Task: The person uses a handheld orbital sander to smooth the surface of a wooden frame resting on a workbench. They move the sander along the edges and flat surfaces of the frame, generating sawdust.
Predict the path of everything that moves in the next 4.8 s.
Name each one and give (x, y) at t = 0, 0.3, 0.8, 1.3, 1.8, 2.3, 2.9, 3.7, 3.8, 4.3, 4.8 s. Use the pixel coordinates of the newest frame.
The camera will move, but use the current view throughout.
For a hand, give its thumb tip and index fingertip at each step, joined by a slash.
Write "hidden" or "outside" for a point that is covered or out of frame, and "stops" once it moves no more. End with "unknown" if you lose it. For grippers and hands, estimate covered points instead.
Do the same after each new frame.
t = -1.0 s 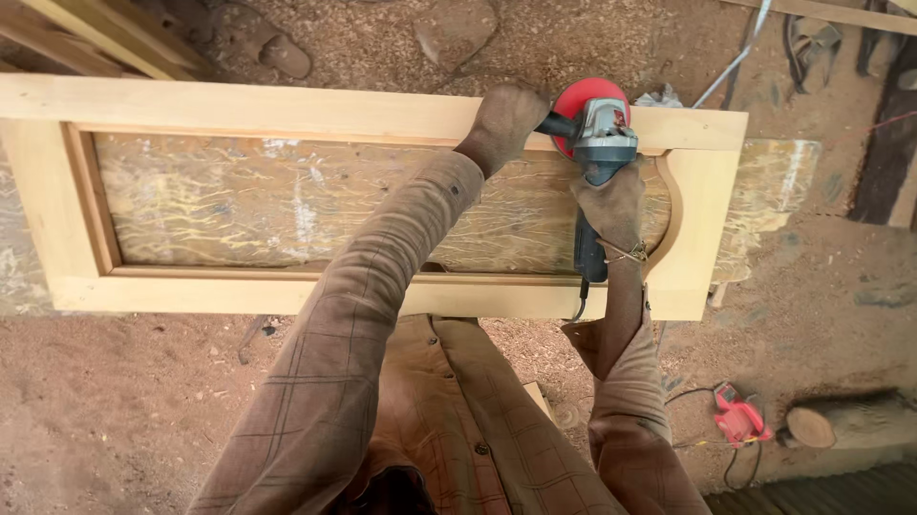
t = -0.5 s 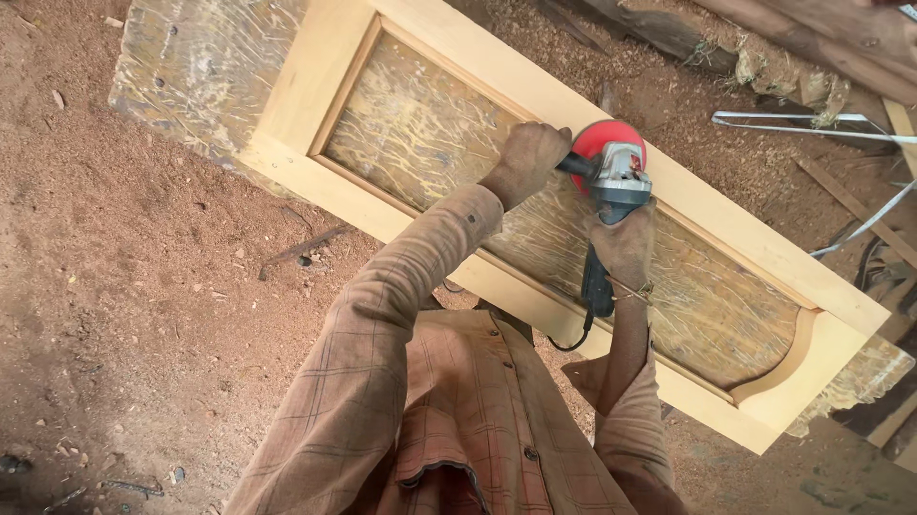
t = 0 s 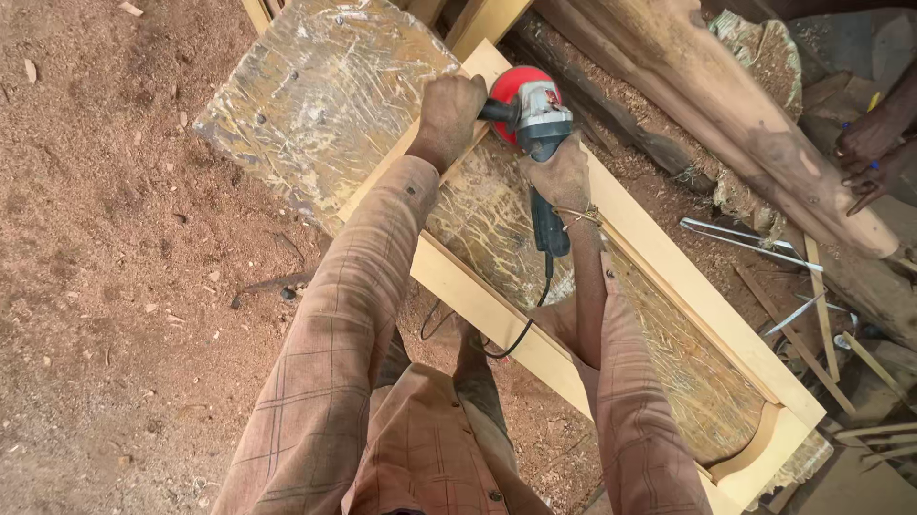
handheld sander with red disc: (542, 129) (519, 123) (593, 377) (659, 481) (684, 475) (669, 465) (673, 455) outside outside outside outside
left hand: (472, 112)/(467, 93) (436, 119)/(441, 100) (526, 345)/(547, 333) (553, 428)/(600, 389) (679, 429)/(732, 431) (666, 413)/(673, 413) (678, 402)/(683, 404) (644, 447)/(679, 450) (646, 446)/(676, 453) (716, 399)/(763, 387) (668, 458)/(693, 436)
right hand: (525, 160)/(567, 135) (508, 161)/(545, 132) (569, 395)/(602, 383) (639, 483)/(652, 493) (666, 472)/(677, 483) (666, 474)/(672, 483) (666, 467)/(667, 476) outside outside outside outside

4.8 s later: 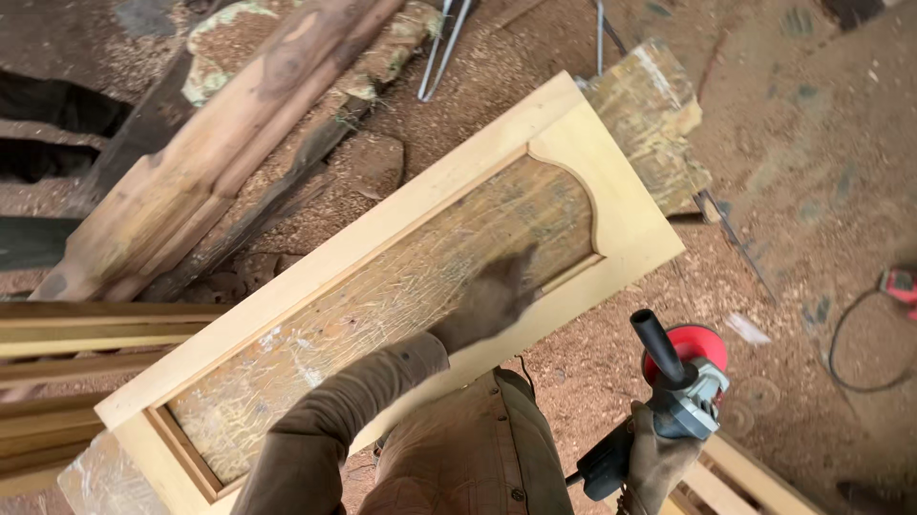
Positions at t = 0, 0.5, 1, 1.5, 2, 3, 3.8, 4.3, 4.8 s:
handheld sander with red disc: (682, 409) (566, 419) (566, 412) (609, 393) (508, 444) outside outside outside outside
left hand: (532, 295)/(526, 250) (534, 494)/(537, 481) (572, 507)/(561, 463) (437, 472)/(437, 466) (453, 446)/(422, 407) outside (166, 507)/(161, 502) outside outside/(348, 480)
right hand: (639, 409)/(684, 408) (561, 386)/(611, 357) (562, 401)/(595, 377) (608, 401)/(648, 371) (524, 440)/(546, 409) outside/(321, 499) outside outside (496, 430)/(530, 393)

